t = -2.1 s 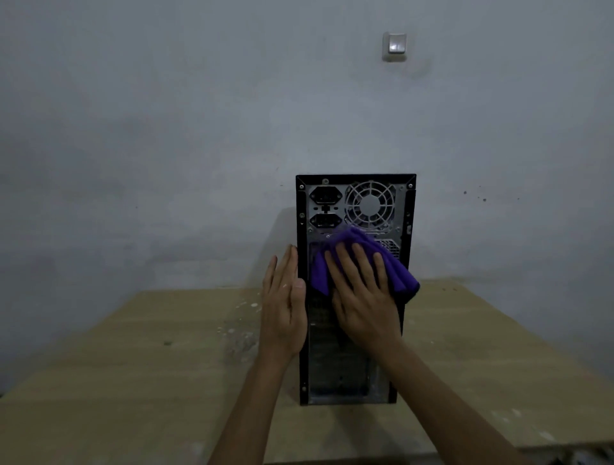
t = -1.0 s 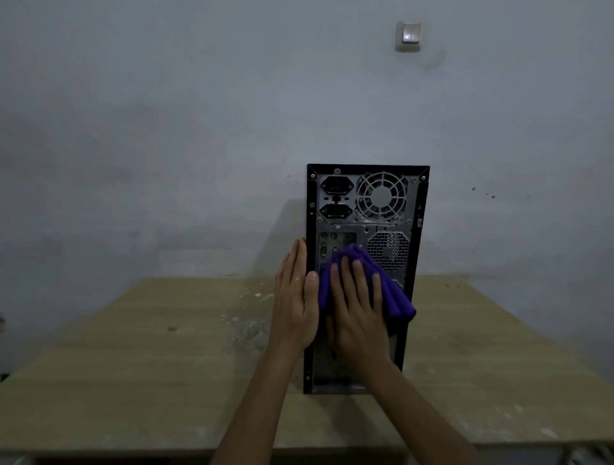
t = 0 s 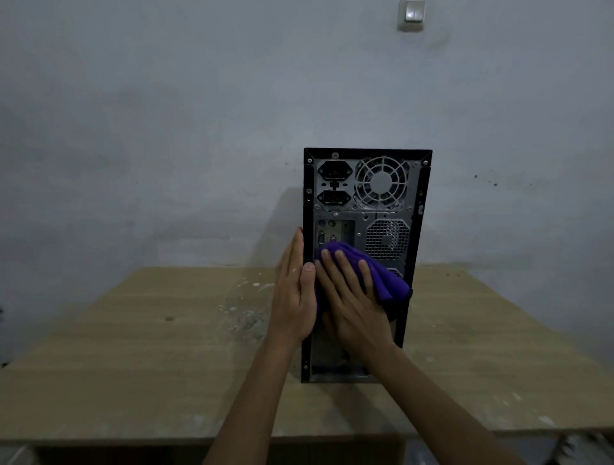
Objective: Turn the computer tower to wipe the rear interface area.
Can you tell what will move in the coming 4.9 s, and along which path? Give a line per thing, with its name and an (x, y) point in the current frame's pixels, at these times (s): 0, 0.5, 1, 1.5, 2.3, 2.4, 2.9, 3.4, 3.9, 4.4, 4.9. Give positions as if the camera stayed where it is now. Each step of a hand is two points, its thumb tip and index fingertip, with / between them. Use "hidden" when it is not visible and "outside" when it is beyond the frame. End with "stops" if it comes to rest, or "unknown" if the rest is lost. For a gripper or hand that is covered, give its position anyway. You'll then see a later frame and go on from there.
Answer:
purple microfiber cloth: (365, 275) (361, 299) (359, 252) (365, 258) (356, 279) (356, 304) (356, 299) (358, 312) (358, 321) (351, 332) (348, 325)
left hand: (308, 261)/(298, 232) (305, 263)/(296, 232) (307, 263)/(297, 233) (310, 262)/(297, 232) (307, 277)/(294, 247) (308, 281)/(294, 250) (308, 294)/(294, 263) (308, 298)/(295, 268) (311, 309)/(295, 278) (305, 314)/(294, 286) (305, 320)/(294, 291)
right hand: (327, 297)/(323, 257) (334, 321)/(322, 286) (325, 276)/(323, 236) (338, 284)/(322, 246) (322, 292)/(334, 255) (321, 320)/(330, 281) (322, 314)/(327, 275) (327, 333)/(319, 296) (331, 340)/(328, 299) (322, 347)/(326, 308) (316, 338)/(326, 296)

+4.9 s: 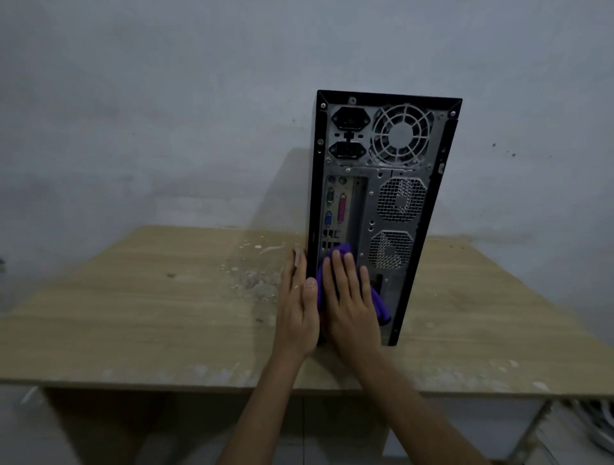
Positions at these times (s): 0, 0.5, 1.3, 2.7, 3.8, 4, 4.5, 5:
purple microfiber cloth: (353, 288) (355, 315) (359, 315) (354, 334) (347, 326) (350, 325) (350, 338) (349, 340)
left hand: (311, 279)/(300, 251) (315, 315)/(299, 285) (308, 318)/(297, 290) (305, 317)/(297, 291) (303, 314)/(302, 292) stops
right hand: (319, 300)/(332, 258) (344, 333)/(354, 294) (345, 329)/(359, 290) (342, 361)/(356, 321) (313, 364)/(317, 321) (318, 366)/(320, 324) (337, 366)/(344, 327) (336, 363)/(339, 328)

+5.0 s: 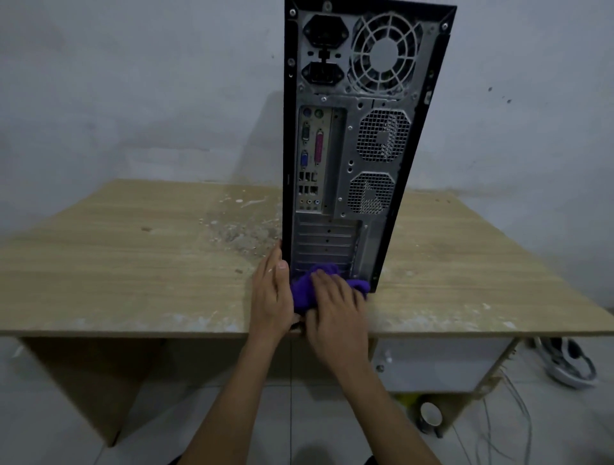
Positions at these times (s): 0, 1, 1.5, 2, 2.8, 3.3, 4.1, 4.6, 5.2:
purple microfiber cloth: (328, 287) (325, 290) (327, 286) (339, 294) (327, 288) (331, 300) (328, 297) (353, 299) (327, 297)
right hand: (314, 308)/(319, 276) (314, 305)/(311, 280) (305, 311)/(302, 285) (331, 309)/(340, 272) (302, 300)/(301, 276) (324, 316)/(324, 281) (309, 307)/(306, 273) (336, 302)/(341, 269) (309, 303)/(310, 272)

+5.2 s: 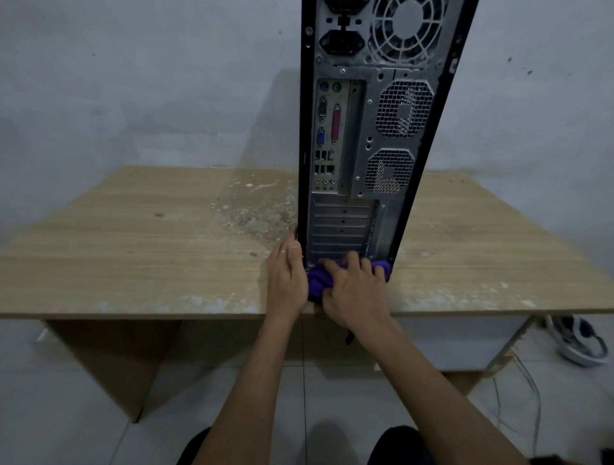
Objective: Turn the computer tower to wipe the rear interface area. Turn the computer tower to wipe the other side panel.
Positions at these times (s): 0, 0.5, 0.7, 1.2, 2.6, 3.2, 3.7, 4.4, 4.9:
black computer tower: (368, 135) (368, 135) (368, 135) (368, 135) (350, 161) (309, 156) (330, 157) (330, 157) (354, 145)
purple microfiber cloth: (343, 278) (364, 278) (343, 276) (361, 279) (515, 75) (451, 73) (454, 70) (438, 15) (418, 8)
left hand: (290, 241)/(297, 226) (291, 240)/(305, 232) (290, 240)/(304, 234) (291, 240)/(287, 222) outside outside outside outside outside
right hand: (325, 284)/(326, 254) (347, 283)/(349, 253) (318, 290)/(314, 253) (358, 279)/(361, 242) (583, 2)/outside outside outside outside outside

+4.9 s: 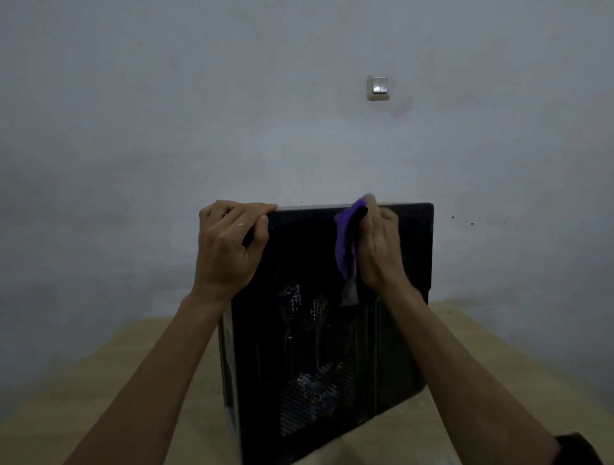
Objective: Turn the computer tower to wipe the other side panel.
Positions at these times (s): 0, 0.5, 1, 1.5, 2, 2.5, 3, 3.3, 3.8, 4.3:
black computer tower: (324, 321) (314, 313) (313, 312) (313, 303) (310, 304) (311, 310) stops
purple microfiber cloth: (348, 244) (351, 262) (353, 243) (341, 243) (341, 249) (342, 282) (331, 285) (340, 282) (348, 288) (340, 278)
left hand: (258, 212)/(268, 207) (222, 211)/(229, 205) (254, 220)/(256, 206) (242, 220)/(253, 208) (283, 216)/(286, 207) (328, 248)/(325, 263) (316, 231)/(327, 239) (314, 232)/(313, 233) (337, 249)/(337, 258) (297, 251)/(299, 257)
right hand: (362, 202)/(355, 225) (370, 216)/(354, 228) (365, 198)/(360, 213) (347, 199)/(354, 213) (323, 223)/(349, 214) (334, 247)/(336, 236) (345, 252)/(341, 259) (336, 256)/(327, 255) (339, 259)/(332, 261) (375, 240)/(369, 254)

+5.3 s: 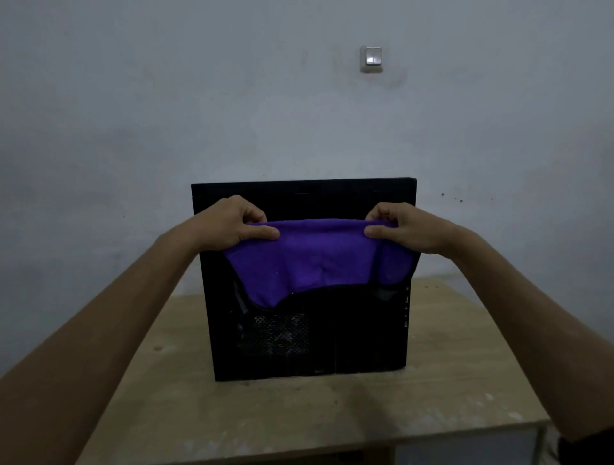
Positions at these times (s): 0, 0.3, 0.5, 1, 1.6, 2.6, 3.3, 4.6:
purple microfiber cloth: (321, 257) (323, 254) (326, 255) (337, 247) (319, 266) (322, 256) (344, 248) (317, 201)
left hand: (283, 231)/(264, 242) (278, 231)/(273, 241) (283, 228)/(282, 242) (333, 199)/(333, 224) (309, 228)/(323, 238) (292, 228)/(300, 220) (311, 225)/(314, 215) (288, 167)/(289, 162)
right hand: (365, 226)/(366, 229) (369, 225)/(377, 235) (365, 222)/(376, 244) (339, 202)/(344, 218) (343, 223)/(328, 233) (339, 207)/(342, 208) (365, 192)/(364, 191) (350, 163)/(343, 157)

